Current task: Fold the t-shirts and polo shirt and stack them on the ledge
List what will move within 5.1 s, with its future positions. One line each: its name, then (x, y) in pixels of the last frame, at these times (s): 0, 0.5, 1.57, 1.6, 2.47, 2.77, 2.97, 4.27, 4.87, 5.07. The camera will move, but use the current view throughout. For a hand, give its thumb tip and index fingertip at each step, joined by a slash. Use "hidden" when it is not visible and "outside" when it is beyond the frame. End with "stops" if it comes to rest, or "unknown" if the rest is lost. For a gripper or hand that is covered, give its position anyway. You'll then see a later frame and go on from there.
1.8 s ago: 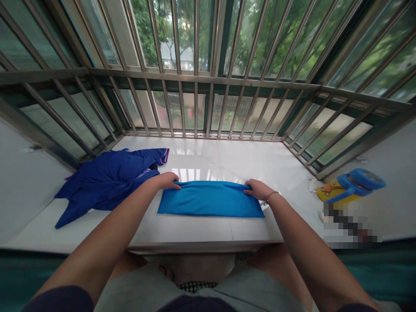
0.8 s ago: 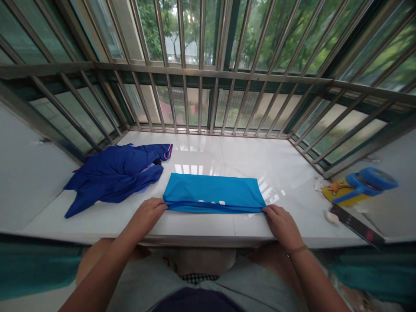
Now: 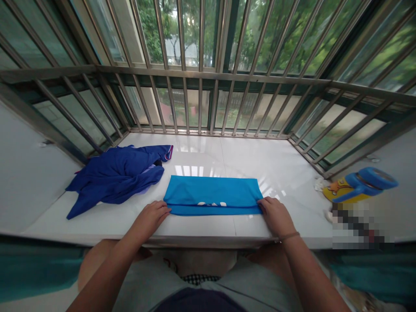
turquoise t-shirt: (213, 195) (215, 196) (228, 199) (228, 198) (206, 199) stops
left hand: (169, 212)/(172, 212) (167, 213)/(170, 214) (179, 191)/(180, 192) (181, 188)/(183, 190) (189, 182)/(185, 185) (181, 184)/(179, 182) (182, 181)/(186, 179) (184, 198)/(180, 203) (186, 193)/(183, 201) (185, 196)/(181, 195)
right hand: (261, 205)/(258, 204) (267, 205)/(263, 201) (276, 189)/(278, 189) (275, 187)/(277, 186) (180, 213)/(180, 213) (176, 234)/(176, 235) unknown

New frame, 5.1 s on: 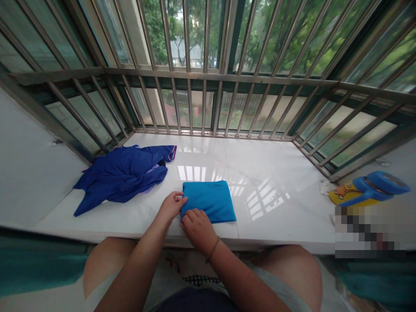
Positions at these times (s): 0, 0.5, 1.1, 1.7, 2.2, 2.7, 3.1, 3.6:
turquoise t-shirt: (209, 200) (209, 202) (205, 203) (204, 203) (214, 200) (277, 188) (294, 188) (292, 189)
left hand: (188, 196)/(184, 196) (195, 191)/(198, 183) (198, 194)/(189, 183) (183, 198)/(184, 190) (172, 196)/(176, 193) (178, 197)/(181, 197) stops
right hand: (180, 225)/(184, 223) (201, 194)/(199, 185) (210, 187)/(217, 178) (218, 187)/(222, 178) (186, 210)/(185, 200) (254, 189)/(251, 184) (266, 194)/(267, 187) (253, 206)/(256, 196)

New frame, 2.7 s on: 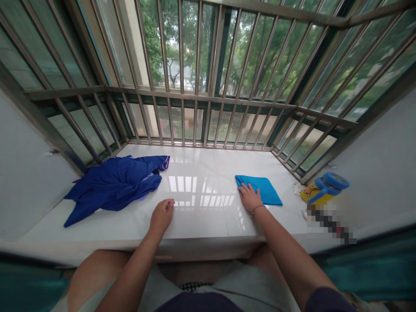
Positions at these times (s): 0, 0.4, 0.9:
turquoise t-shirt: (259, 190) (272, 190) (271, 190)
right hand: (240, 193)/(237, 188) (250, 197)/(251, 190) (240, 207)/(243, 199)

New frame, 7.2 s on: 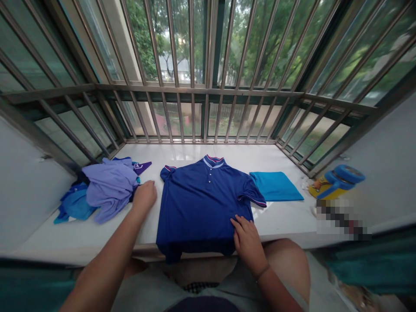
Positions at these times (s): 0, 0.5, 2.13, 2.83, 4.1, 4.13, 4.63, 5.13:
navy blue polo shirt: (204, 206) (204, 207) (206, 209) (207, 211) (199, 213) (199, 214) (204, 212) (212, 210)
left hand: (156, 188)/(156, 184) (173, 215)/(172, 204) (167, 188)/(168, 181) (177, 201)/(176, 196) (148, 210)/(144, 208) (147, 210)/(142, 208) (196, 194)/(201, 189) (233, 184)/(233, 180)
right hand: (238, 230)/(230, 220) (232, 229)/(233, 235) (253, 189)/(254, 191) (239, 210)/(237, 202) (209, 210)/(210, 200) (210, 214)/(212, 202) (220, 205)/(217, 200) (277, 172)/(271, 176)

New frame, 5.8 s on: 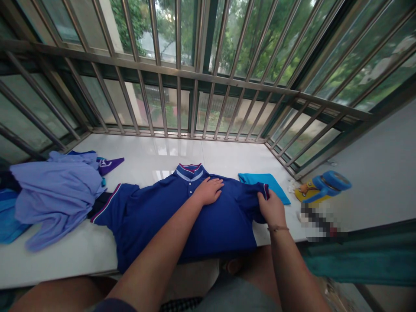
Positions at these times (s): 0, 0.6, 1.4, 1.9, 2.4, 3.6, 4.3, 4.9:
left hand: (221, 192)/(225, 186) (224, 188)/(223, 186) (218, 186)/(218, 186) (112, 207)/(95, 209) (99, 209)/(93, 216) (130, 226)/(134, 233) (158, 176)/(156, 174) (138, 243)/(141, 229)
right hand: (259, 192)/(260, 193) (220, 217)/(217, 212) (224, 213)/(220, 204) (164, 211)/(166, 193) (159, 211)/(162, 195) (168, 204)/(164, 203) (163, 210)/(164, 199) (167, 210)/(165, 198)

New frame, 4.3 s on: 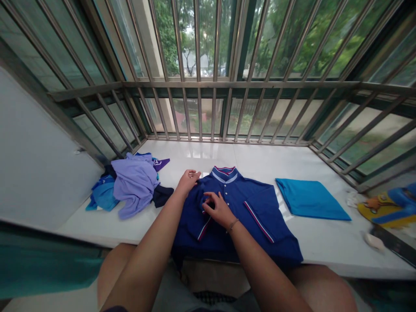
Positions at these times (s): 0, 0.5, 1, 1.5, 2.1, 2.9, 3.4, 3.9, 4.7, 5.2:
navy blue polo shirt: (233, 218) (232, 219) (230, 218) (230, 220) (232, 219) (233, 221) (224, 217) (227, 216) (227, 228) (225, 214)
left hand: (197, 175)/(194, 174) (184, 229)/(185, 218) (171, 221)/(179, 214) (170, 222)/(174, 217) (167, 224)/(175, 218) (196, 194)/(195, 184) (200, 183)/(197, 178) (206, 180)/(211, 179) (184, 190)/(188, 188) (189, 162)/(190, 162)
right hand: (202, 204)/(202, 195) (206, 205)/(203, 195) (212, 203)/(208, 193) (195, 188)/(199, 188) (191, 176)/(190, 174) (203, 196)/(204, 194) (236, 178)/(238, 175) (241, 179)/(238, 176) (270, 194)/(261, 189) (271, 168)/(266, 166)

